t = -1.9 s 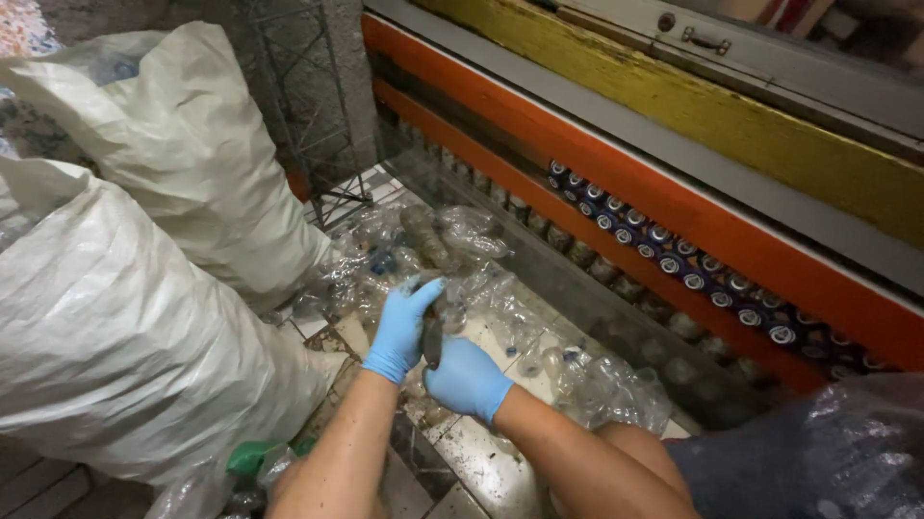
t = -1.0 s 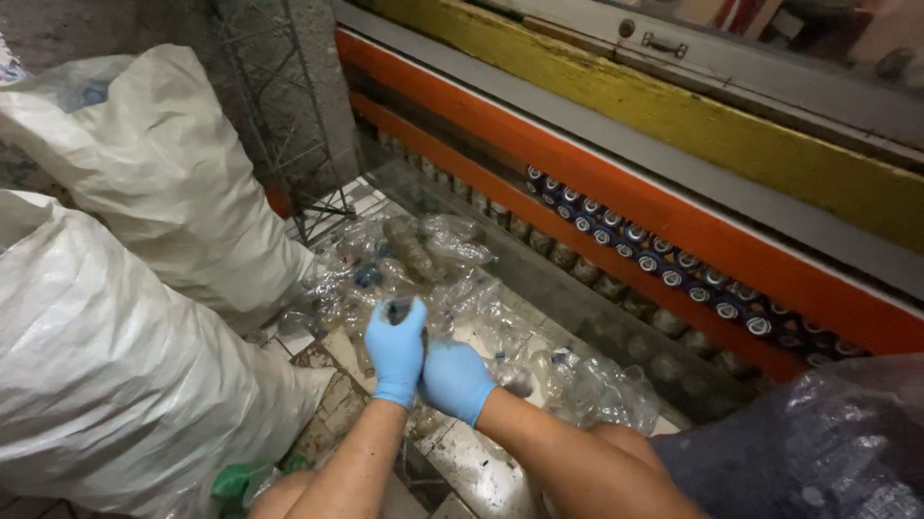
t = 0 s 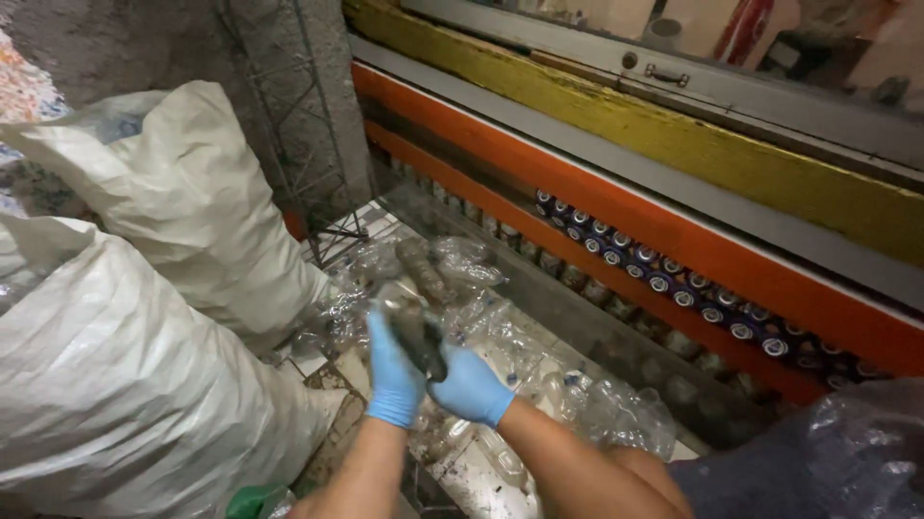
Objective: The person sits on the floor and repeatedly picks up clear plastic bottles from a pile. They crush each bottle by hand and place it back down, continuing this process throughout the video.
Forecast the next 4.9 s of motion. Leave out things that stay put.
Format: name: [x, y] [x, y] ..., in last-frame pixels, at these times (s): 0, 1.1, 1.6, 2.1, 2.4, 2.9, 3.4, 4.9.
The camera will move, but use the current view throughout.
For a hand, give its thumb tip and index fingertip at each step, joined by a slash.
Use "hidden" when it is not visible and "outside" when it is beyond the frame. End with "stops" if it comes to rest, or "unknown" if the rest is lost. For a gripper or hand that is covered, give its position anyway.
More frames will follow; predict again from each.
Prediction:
small dirty clear plastic bottle: [411, 330] [413, 338] [416, 317] [413, 318] [400, 337] [405, 295] [422, 326] [424, 323]
left hand: [363, 304]/[399, 286] [406, 313]/[415, 332] [406, 306]/[423, 323] [405, 309]/[419, 322] [367, 305]/[395, 307] [389, 285]/[389, 278] [391, 283]/[394, 277] [439, 318]/[428, 291]
right hand: [432, 382]/[429, 370] [424, 412]/[430, 403] [430, 413]/[427, 388] [422, 402]/[421, 375] [423, 388]/[434, 384] [411, 383]/[428, 356] [433, 355]/[436, 349] [444, 345]/[441, 342]

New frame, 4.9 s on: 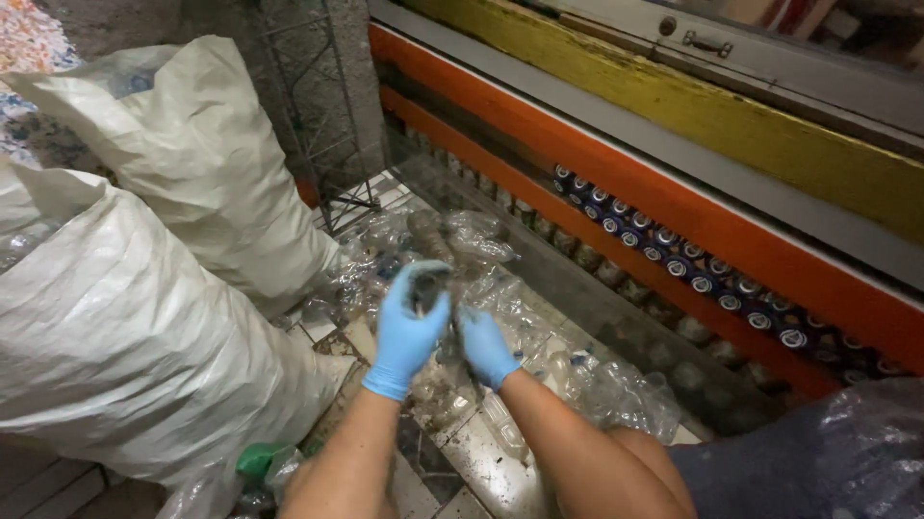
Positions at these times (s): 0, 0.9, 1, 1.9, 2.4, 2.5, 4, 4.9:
small dirty clear plastic bottle: [433, 294] [467, 311] [471, 314] [483, 285] [485, 282] [494, 274] [426, 312] [434, 343]
left hand: [450, 289]/[439, 261] [484, 316]/[489, 302] [476, 307]/[478, 292] [476, 315]/[471, 302] [482, 325]/[471, 296] [479, 320]/[463, 283] [382, 257]/[394, 271] [435, 296]/[436, 305]
right hand: [453, 317]/[450, 314] [445, 327]/[445, 322] [453, 312]/[451, 310] [503, 278]/[508, 268] [472, 290]/[489, 271] [465, 292]/[481, 273] [429, 359]/[442, 301] [432, 360]/[439, 340]

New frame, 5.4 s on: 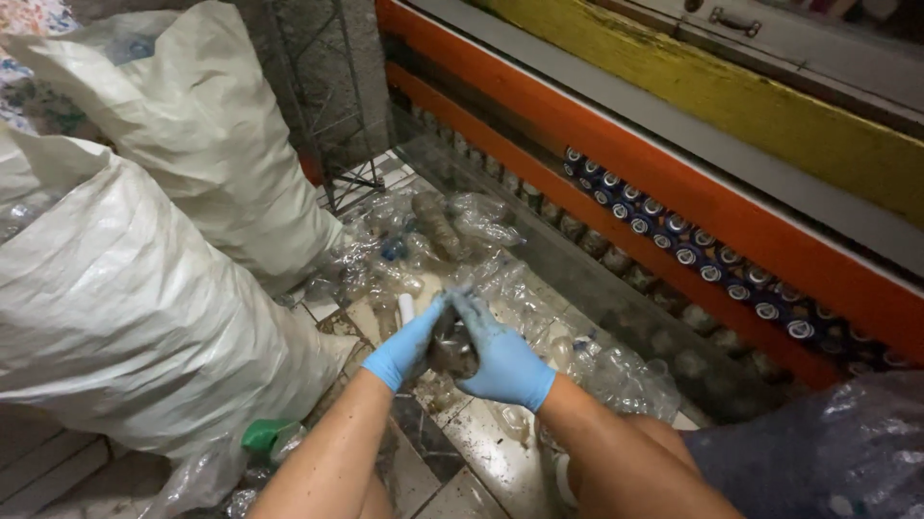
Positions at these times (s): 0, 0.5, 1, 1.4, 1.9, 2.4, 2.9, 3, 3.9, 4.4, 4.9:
small dirty clear plastic bottle: [450, 343] [466, 291] [478, 289] [479, 291] [476, 285] [459, 284] [474, 283] [475, 278] [217, 484] [286, 483] hidden
left hand: [450, 293]/[425, 289] [443, 265]/[461, 241] [471, 283]/[469, 270] [467, 277]/[471, 278] [467, 272]/[475, 282] [454, 255]/[461, 268] [478, 263]/[462, 249] [496, 286]/[458, 251] [247, 478]/[179, 465] [280, 506]/[262, 480] [326, 330]/[316, 333]
right hand: [455, 372]/[448, 292] [441, 313]/[472, 261] [478, 278]/[487, 267] [481, 281]/[488, 290] [472, 279]/[483, 289] [462, 263]/[471, 275] [483, 255]/[486, 268] [486, 255]/[482, 268] [487, 303]/[474, 286] [500, 282]/[491, 277] [539, 270]/[535, 266]

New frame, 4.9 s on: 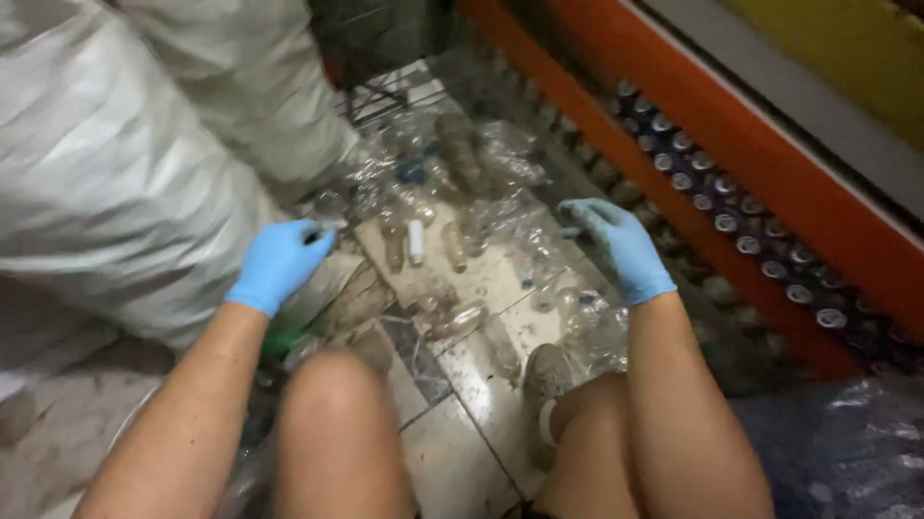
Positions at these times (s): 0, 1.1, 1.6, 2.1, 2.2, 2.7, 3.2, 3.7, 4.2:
large brown-stained plastic bottle: [461, 153] [461, 153] [459, 175] [471, 282] [460, 285] [467, 270] [487, 275] [490, 263] [478, 258]
left hand: [332, 239]/[322, 241] [504, 197]/[483, 195] [461, 183]/[449, 177] [462, 233]/[464, 211] [454, 234]/[455, 207] [473, 211]/[465, 207] [491, 212]/[478, 212] [488, 203]/[475, 211] [468, 199]/[463, 207]
right hand: [568, 207]/[564, 203] [567, 267]/[570, 260] [536, 250]/[545, 251] [447, 279]/[467, 222] [438, 276]/[458, 227] [459, 213]/[474, 200] [474, 213]/[496, 203] [497, 195]/[505, 197] [498, 196]/[505, 203]

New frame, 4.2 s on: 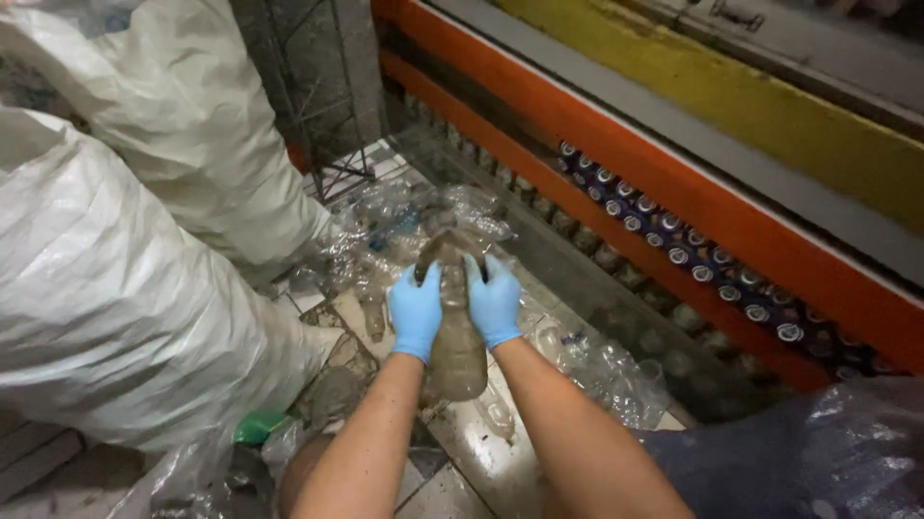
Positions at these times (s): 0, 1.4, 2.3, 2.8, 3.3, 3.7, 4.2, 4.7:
large brown-stained plastic bottle: [453, 317] [453, 295] [444, 276] [445, 277] [441, 279] [453, 291] [448, 274] [455, 271]
left hand: [437, 263]/[433, 271] [452, 274]/[432, 274] [446, 269]/[429, 276] [446, 267]/[427, 274] [439, 274]/[426, 276] [427, 275]/[425, 281] [442, 270]/[431, 275] [435, 278]/[427, 284]
right hand: [464, 258]/[471, 263] [443, 284]/[448, 280] [442, 279]/[445, 277] [441, 280]/[447, 278] [442, 289]/[452, 285] [468, 293]/[459, 276] [458, 274]/[453, 277] [465, 279]/[462, 286]

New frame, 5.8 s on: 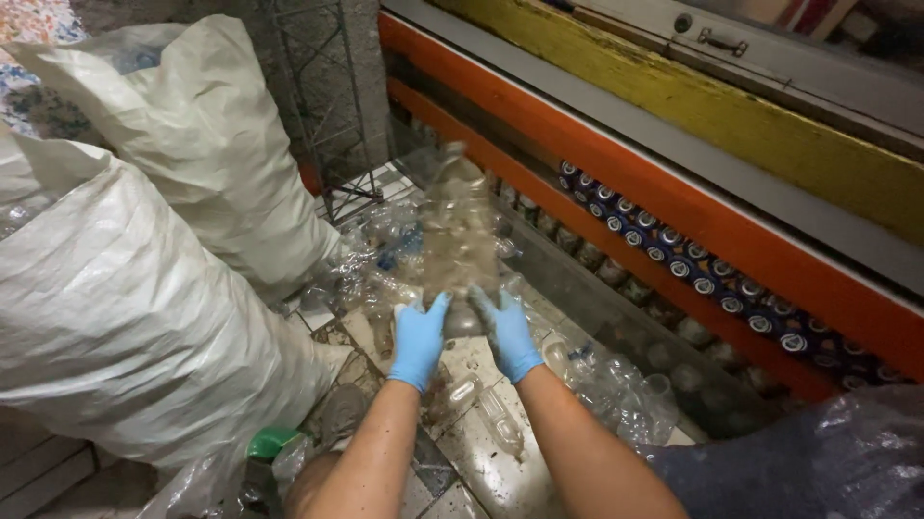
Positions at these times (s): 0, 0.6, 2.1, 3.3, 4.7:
large brown-stained plastic bottle: [459, 245] [455, 247] [446, 236] [422, 272] [426, 276]
left hand: [460, 289]/[440, 295] [465, 297]/[450, 291] [450, 290]/[435, 287] [406, 285]/[427, 288] [460, 311]/[447, 295]
right hand: [460, 289]/[463, 287] [458, 296]/[468, 292] [460, 286]/[462, 306] [440, 318]/[452, 335] [448, 345]/[444, 341]

